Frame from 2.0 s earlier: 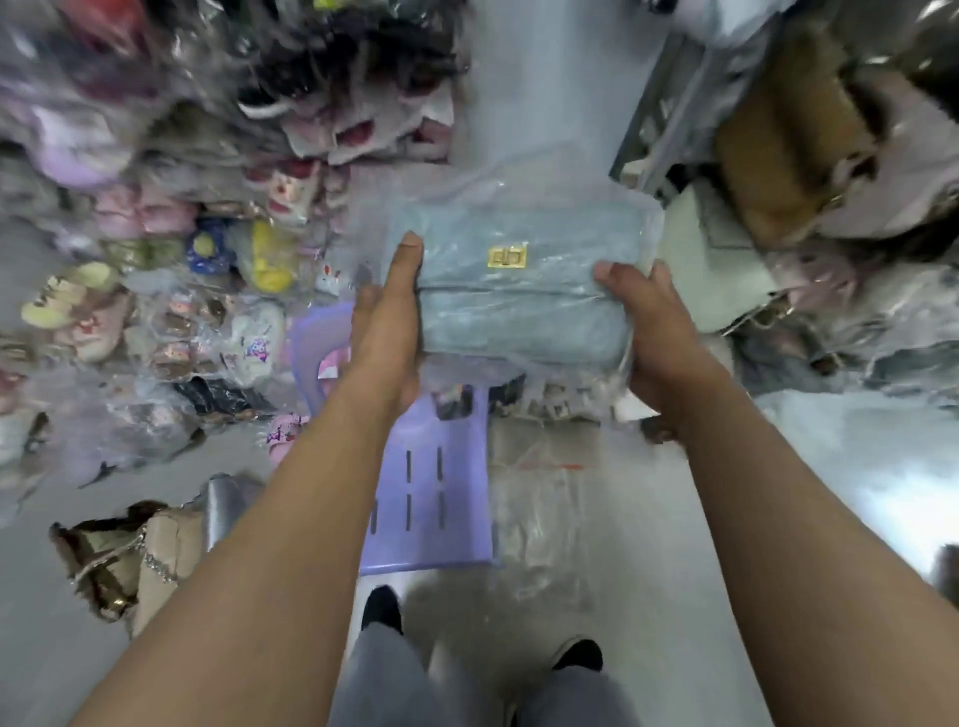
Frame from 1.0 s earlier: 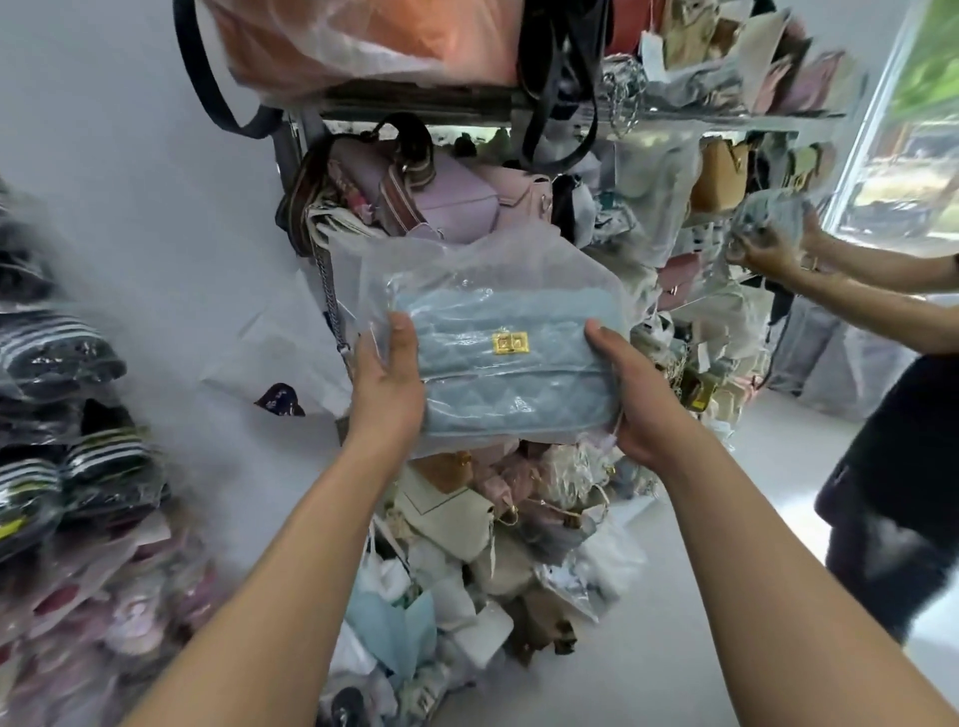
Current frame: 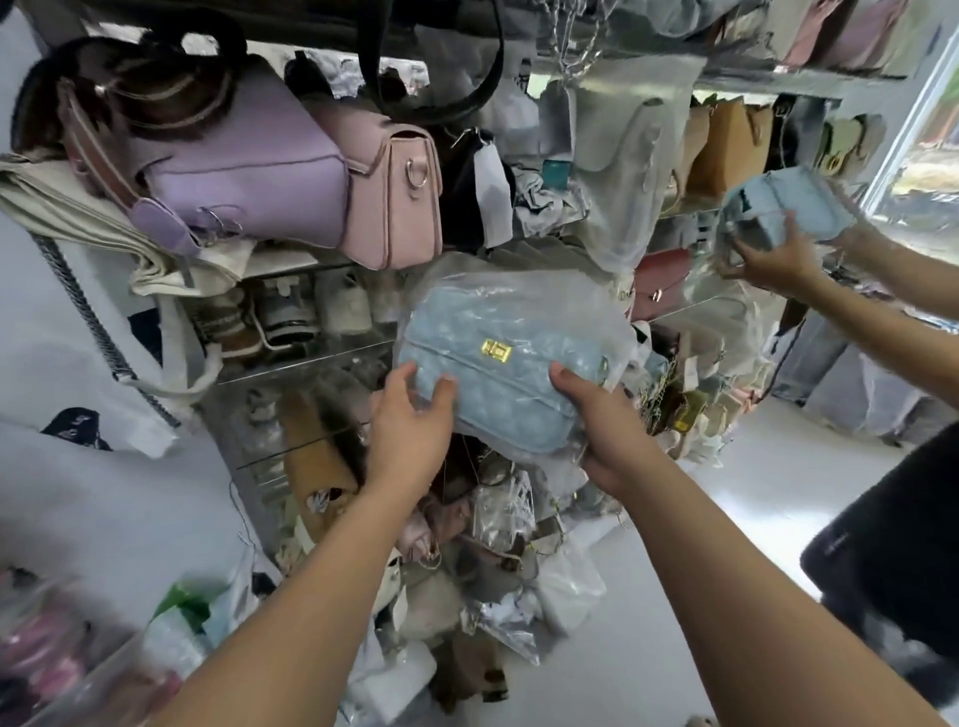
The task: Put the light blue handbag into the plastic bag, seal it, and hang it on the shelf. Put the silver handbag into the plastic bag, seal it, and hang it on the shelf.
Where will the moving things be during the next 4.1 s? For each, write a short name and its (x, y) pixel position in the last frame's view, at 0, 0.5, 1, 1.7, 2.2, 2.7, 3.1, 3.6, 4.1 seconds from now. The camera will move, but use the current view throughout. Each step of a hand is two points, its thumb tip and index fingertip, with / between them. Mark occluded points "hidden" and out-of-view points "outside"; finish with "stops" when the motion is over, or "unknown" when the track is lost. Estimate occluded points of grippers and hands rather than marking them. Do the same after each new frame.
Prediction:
light blue handbag in plastic wrap: (502, 367) (462, 322) (471, 309) (470, 308) (483, 318) hidden hidden hidden hidden
left hand: (449, 372)/(418, 361) (462, 325)/(436, 320) (473, 315)/(438, 314) (447, 330)/(438, 338) (425, 391)/(421, 386) outside unknown
right hand: (549, 375)/(542, 371) (479, 335)/(499, 335) (474, 323)/(510, 330) (474, 332)/(519, 317) (484, 384)/(497, 357) outside/(77, 655) unknown

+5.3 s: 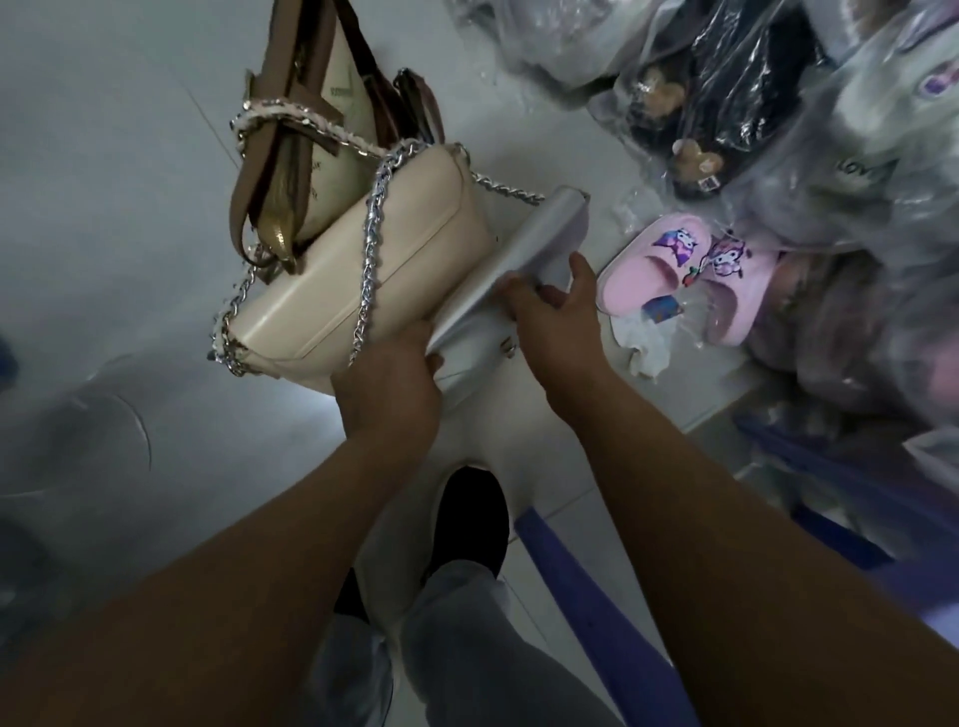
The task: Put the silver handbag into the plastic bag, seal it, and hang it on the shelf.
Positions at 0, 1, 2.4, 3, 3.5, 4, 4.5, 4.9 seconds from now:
silver handbag: (502, 300) (919, 485) outside outside outside stops
clear plastic bag: outside outside outside outside outside outside (755, 713) outside
left hand: (427, 352)/(427, 335) outside unknown
right hand: (507, 280)/(571, 260) outside outside outside outside outside outside outside

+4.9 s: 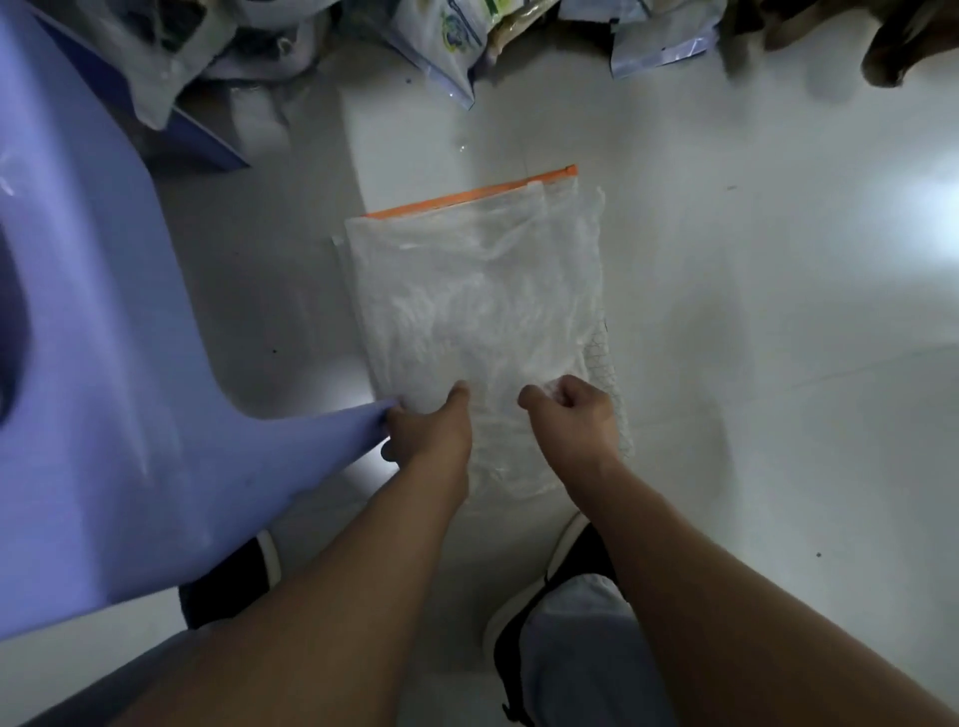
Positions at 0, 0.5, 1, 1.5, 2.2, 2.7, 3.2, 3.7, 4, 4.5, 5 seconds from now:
clear plastic bag: (479, 330) (533, 237) hidden hidden hidden hidden hidden hidden hidden hidden hidden
left hand: (464, 372)/(411, 398) (305, 292)/(347, 202) unknown
right hand: (525, 396)/(553, 415) (664, 321)/(730, 386) unknown

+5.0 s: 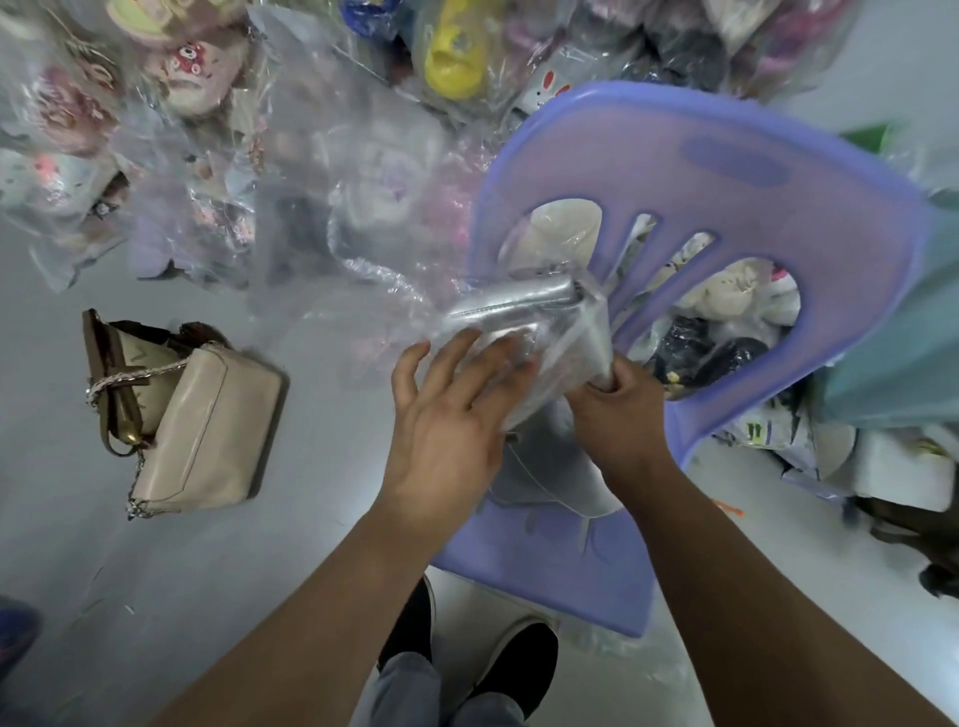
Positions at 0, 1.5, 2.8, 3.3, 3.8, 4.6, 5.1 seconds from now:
silver handbag: (536, 393) (571, 378) (597, 384) (607, 381) (606, 381) (581, 388) (609, 371)
clear plastic bag: (405, 240) (509, 263) (637, 289) (632, 334) (634, 347) (577, 387) (598, 395)
left hand: (486, 420)/(523, 358) (516, 317)/(513, 325) (568, 291)/(558, 310) (522, 353)/(531, 385) (534, 288)/(570, 327) (451, 340)/(472, 362) (501, 364)/(516, 398)
right hand: (561, 376)/(588, 397) (659, 372)/(642, 387) (709, 350)/(642, 363) (704, 387)/(671, 392) (714, 366)/(672, 396) (671, 416)/(644, 433) (611, 430)/(634, 405)

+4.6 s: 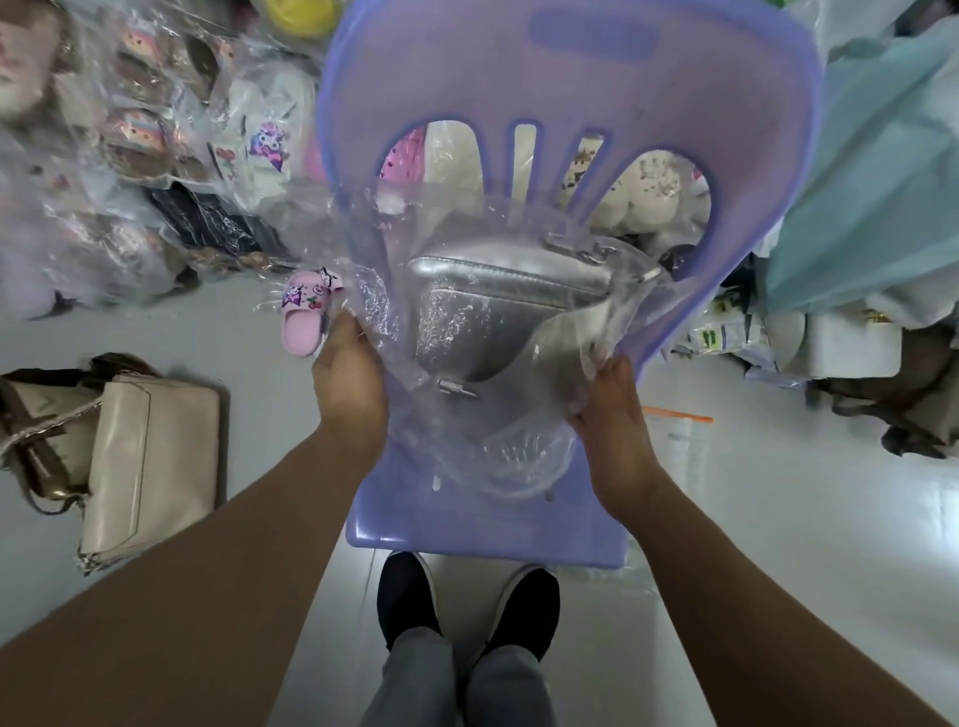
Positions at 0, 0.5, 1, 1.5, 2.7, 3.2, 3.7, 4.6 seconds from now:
silver handbag: (506, 337) (540, 312) (493, 394) (547, 255) (549, 253) (558, 232) (562, 249) (583, 311)
clear plastic bag: (494, 337) (527, 340) (500, 428) (540, 235) (567, 219) (564, 198) (573, 195) (579, 260)
left hand: (350, 316)/(379, 336) (416, 330)/(446, 363) (401, 331)/(463, 370) (343, 176)/(403, 225) (259, 17)/outside (459, 193)/(323, 29) (365, 38)/(398, 45) (668, 167)/(454, 47)
right hand: (593, 348)/(574, 371) (545, 374)/(567, 343) (584, 335)/(611, 353) (667, 234)/(639, 221) (858, 117)/(848, 120) (688, 247)/(783, 109) (796, 120)/(785, 90) (768, 28)/(651, 25)

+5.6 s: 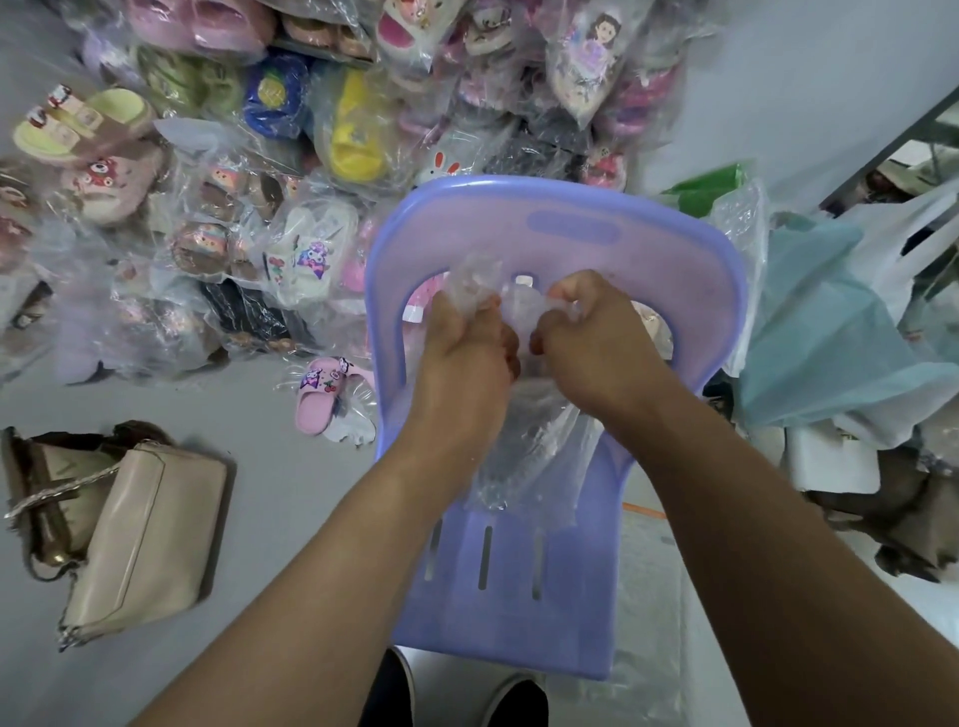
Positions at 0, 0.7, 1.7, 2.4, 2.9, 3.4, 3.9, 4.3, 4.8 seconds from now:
silver handbag: (527, 427) (546, 458) (518, 440) (524, 446) (524, 431) (528, 437) (528, 440) (538, 437) (565, 474)
clear plastic bag: (524, 405) (558, 451) (518, 433) (528, 431) (527, 416) (531, 425) (531, 430) (538, 430) (549, 488)
left hand: (488, 303)/(500, 301) (552, 374)/(536, 250) (515, 369)/(550, 354) (528, 369)/(524, 349) (487, 334)/(484, 317) (562, 298)/(534, 289) (466, 300)/(461, 309) (470, 325)/(482, 316) (578, 335)/(575, 373)
right hand: (547, 308)/(545, 305) (546, 269)/(512, 326) (521, 382)/(510, 373) (540, 356)/(558, 332) (545, 355)/(551, 349) (572, 373)/(583, 385) (583, 437)/(598, 456) (586, 420)/(577, 429) unknown

